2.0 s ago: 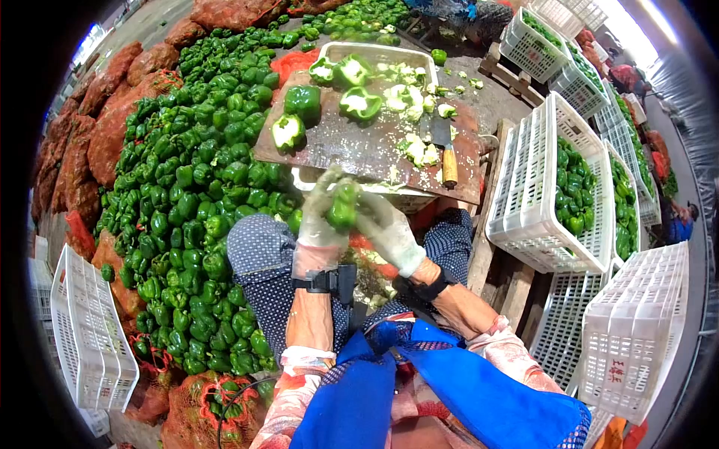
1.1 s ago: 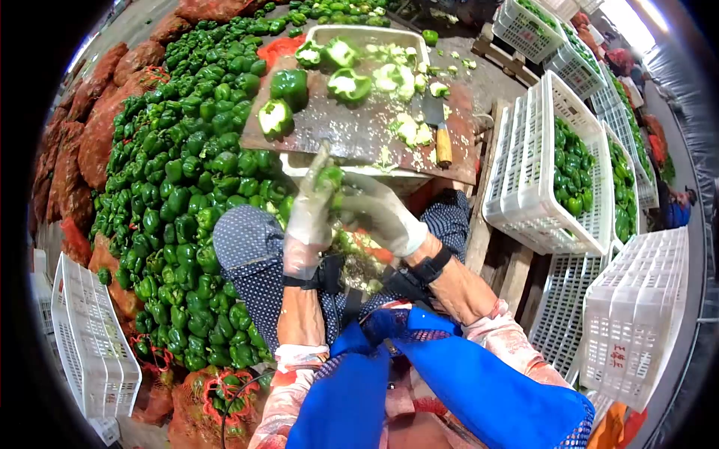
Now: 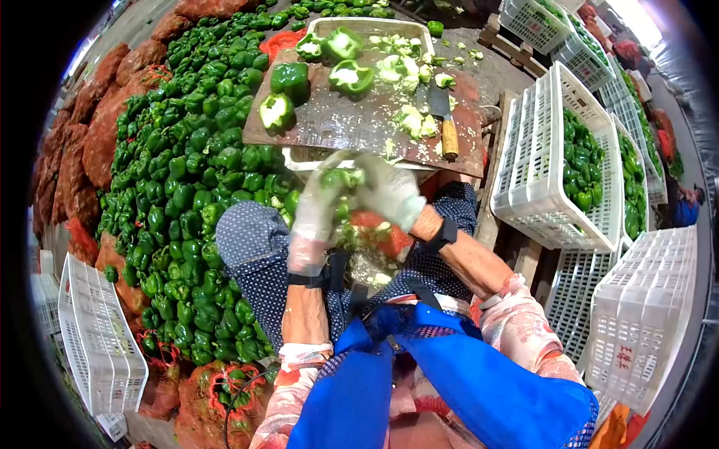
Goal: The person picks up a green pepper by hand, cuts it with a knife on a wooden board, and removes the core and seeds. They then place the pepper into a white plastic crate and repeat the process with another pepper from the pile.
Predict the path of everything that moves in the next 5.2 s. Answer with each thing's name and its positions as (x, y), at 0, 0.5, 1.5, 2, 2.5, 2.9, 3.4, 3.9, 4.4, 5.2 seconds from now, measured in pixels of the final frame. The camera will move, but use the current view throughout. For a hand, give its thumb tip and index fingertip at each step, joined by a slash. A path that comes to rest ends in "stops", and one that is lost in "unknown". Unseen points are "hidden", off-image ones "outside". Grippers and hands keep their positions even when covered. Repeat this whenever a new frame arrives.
cleaver with wooden handle: (445, 117) (445, 117) (445, 117) (442, 113) (450, 83) (434, 98) (408, 78) (415, 84) stops
cut green pepper: (338, 186) (335, 197) (555, 117) hidden hidden hidden hidden hidden hidden hidden
cut green pepper: (352, 77) (352, 77) (352, 77) (352, 77) (352, 77) (352, 77) (352, 77) (339, 110) (324, 183) (317, 182)
pile of pepper cores and scraps: (399, 70) (399, 70) (399, 70) (399, 70) (386, 68) (390, 61) (394, 42) stops
left hand: (337, 165)/(338, 153) (312, 177)/(331, 160) (321, 171)/(357, 155) (324, 161)/(343, 153) (334, 160)/(350, 154) (346, 154)/(359, 153) (338, 152)/(352, 149) (310, 151)/(328, 148) (304, 180)/(331, 153) (271, 168)/(322, 148)
right hand: (359, 185)/(362, 164) (336, 178)/(328, 157) (569, 139)/(559, 129) (440, 130)/(453, 130) (487, 118)/(484, 91) (465, 107)/(456, 89) (412, 79)/(419, 64) (329, 114)/(341, 103) (314, 195)/(316, 166) (346, 141)/(331, 115)

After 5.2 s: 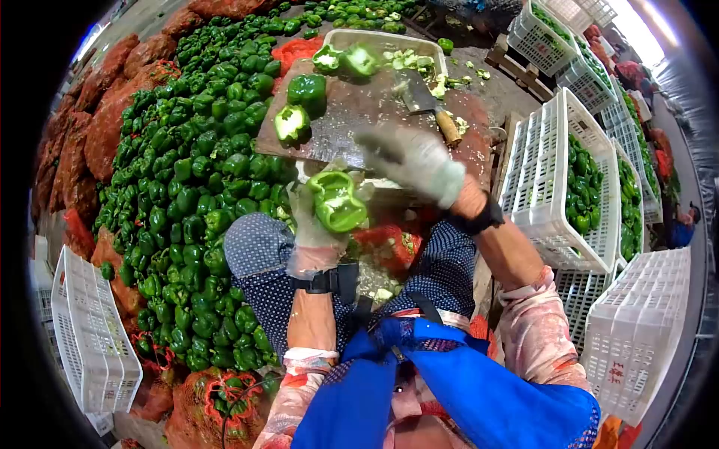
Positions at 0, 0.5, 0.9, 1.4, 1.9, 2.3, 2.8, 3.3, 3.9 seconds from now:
cut green pepper: (336, 201) (337, 202) (355, 193) (496, 149) hidden hidden hidden hidden hidden
cut green pepper: (358, 62) (358, 62) (358, 62) (358, 62) (358, 61) (358, 106) (354, 187) (360, 206) (353, 210)
left hand: (293, 185)/(343, 168) (330, 180)/(342, 165) (344, 185)/(369, 176) (343, 184)/(367, 171) (351, 172)/(360, 167) (336, 164)/(346, 159) (337, 186)/(351, 170) (352, 200)/(362, 174) (360, 205)/(356, 184)
right hand: (370, 164)/(356, 136) (356, 231)/(360, 222) (368, 222)/(366, 197) (522, 160)/(514, 154) (362, 52)/(373, 38) (344, 101)/(352, 84) (358, 206)/(367, 173) (361, 222)/(364, 191) (361, 214)/(368, 188)

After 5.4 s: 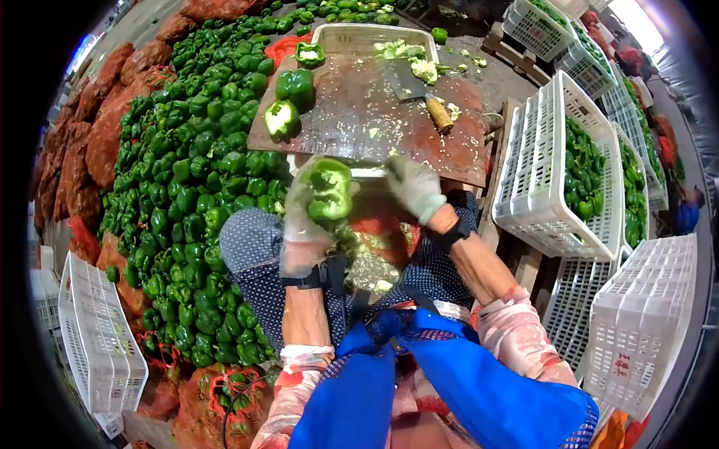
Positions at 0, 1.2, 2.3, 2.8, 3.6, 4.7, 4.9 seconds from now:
cut green pepper: (328, 189) (399, 167) hidden hidden hidden hidden hidden
cut green pepper: (282, 119) (282, 119) (313, 159) (322, 191) (354, 205) (340, 210) (325, 203)
left hand: (313, 182)/(325, 158) (307, 182)/(341, 160) (298, 172)/(296, 158) (320, 181)/(325, 163) (360, 205)/(367, 175) (335, 184)/(351, 163) (299, 185)/(332, 162)
right hand: (386, 177)/(388, 168) (396, 186)/(391, 166) (311, 152)/(311, 145) (317, 206)/(325, 184) (346, 221)/(351, 201) (382, 166)/(382, 146) (389, 125)/(384, 90)

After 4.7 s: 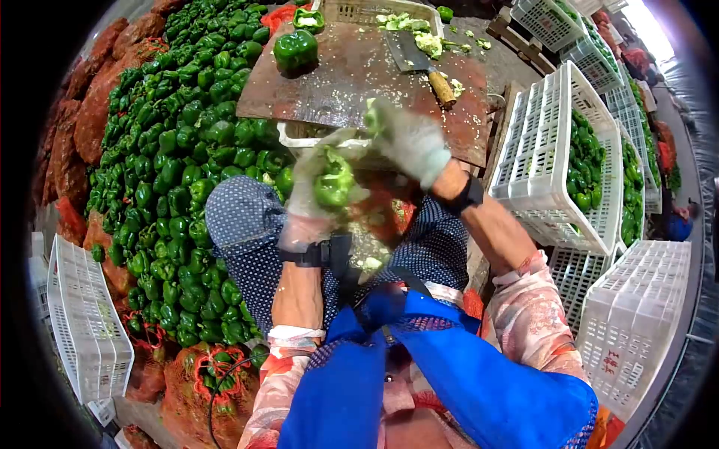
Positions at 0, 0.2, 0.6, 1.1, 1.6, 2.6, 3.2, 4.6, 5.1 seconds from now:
cut green pepper: (333, 181) (316, 173) (320, 178) (445, 141) (609, 130) hidden hidden hidden hidden
cut green pepper: (295, 52) (295, 52) (295, 52) (295, 52) (295, 52) (335, 109) (325, 142) (329, 159) (325, 167)
green pepper half: hidden hidden hidden hidden hidden hidden (381, 106) (407, 102) (407, 102)
left hand: (329, 152)/(347, 131) (288, 152)/(327, 129) (307, 148)/(337, 138) (329, 145)/(364, 133) (325, 146)/(349, 132) (321, 128)/(311, 115) (292, 136)/(320, 116) (327, 146)/(336, 128) (317, 148)/(340, 129)
right hand: (380, 136)/(381, 116) (391, 94)/(387, 58) (343, 208)/(337, 198) (450, 157)/(425, 135) (602, 153)/(595, 141) (346, 126)/(352, 93) (385, 105)/(396, 76) (329, 186)/(335, 155) (331, 192)/(323, 164)

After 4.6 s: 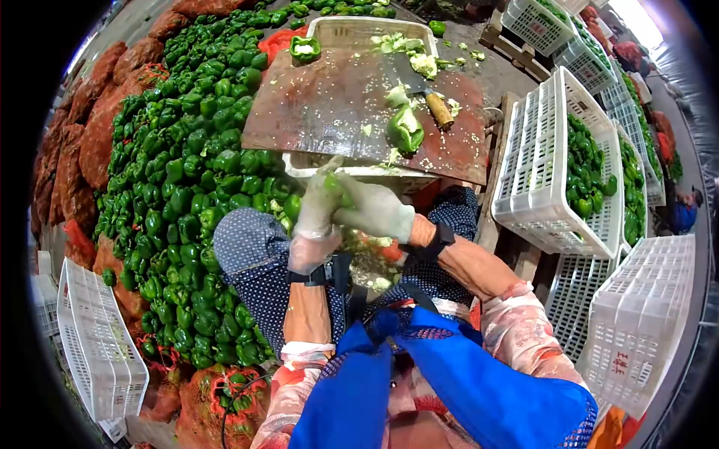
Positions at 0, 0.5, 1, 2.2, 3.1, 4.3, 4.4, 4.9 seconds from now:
cut green pepper: (335, 191) (332, 199) (309, 193) (625, 186) hidden hidden hidden hidden
green pepper half: (406, 130) (406, 130) (406, 130) (406, 130) (326, 172) (341, 192) (313, 189) (335, 197)
left hand: (333, 181)/(339, 159) (323, 184)/(344, 161) (266, 174)/(318, 152) (310, 174)/(340, 160) (325, 182)/(318, 146) (340, 178)/(345, 159) (276, 179)/(324, 155) (318, 179)/(338, 157)
right hand: (336, 216)/(340, 186) (339, 225)/(329, 197) (347, 158)/(349, 136) (452, 130)/(454, 113) (360, 190)/(351, 175) (349, 194)/(353, 182) (371, 157)/(365, 141) (342, 185)/(344, 171)

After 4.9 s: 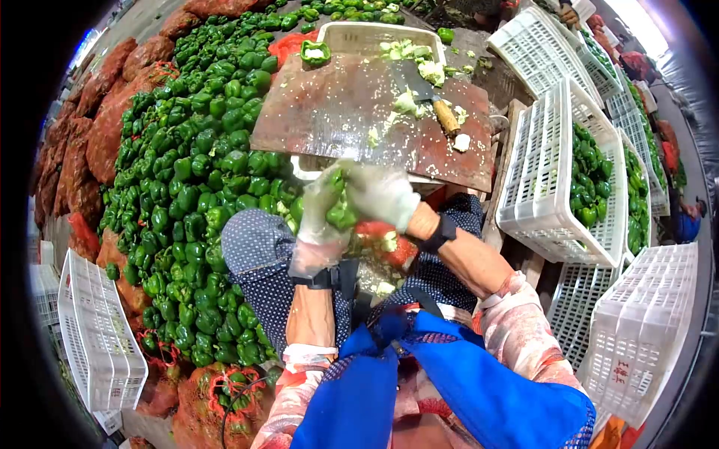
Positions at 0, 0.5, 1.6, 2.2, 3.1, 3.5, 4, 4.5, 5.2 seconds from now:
small cut green pepper: (315, 54) (315, 54) (307, 49) (348, 133) (343, 201) (330, 195) (323, 161) (333, 188) (605, 151)
left hand: (326, 181)/(345, 161) (334, 183)/(355, 165) (326, 158)/(341, 154) (311, 156)/(323, 150) (338, 183)/(349, 165) (298, 192)/(318, 167) (317, 184)/(328, 156) (330, 191)/(343, 183) (321, 176)/(356, 160)
right hand: (349, 188)/(351, 175) (358, 202)/(359, 186) (307, 50)/(309, 42) (341, 139)/(344, 129) (356, 220)/(365, 204) (356, 191)/(354, 162) (347, 184)/(356, 168) (348, 214)/(353, 156) (592, 155)/(619, 145)

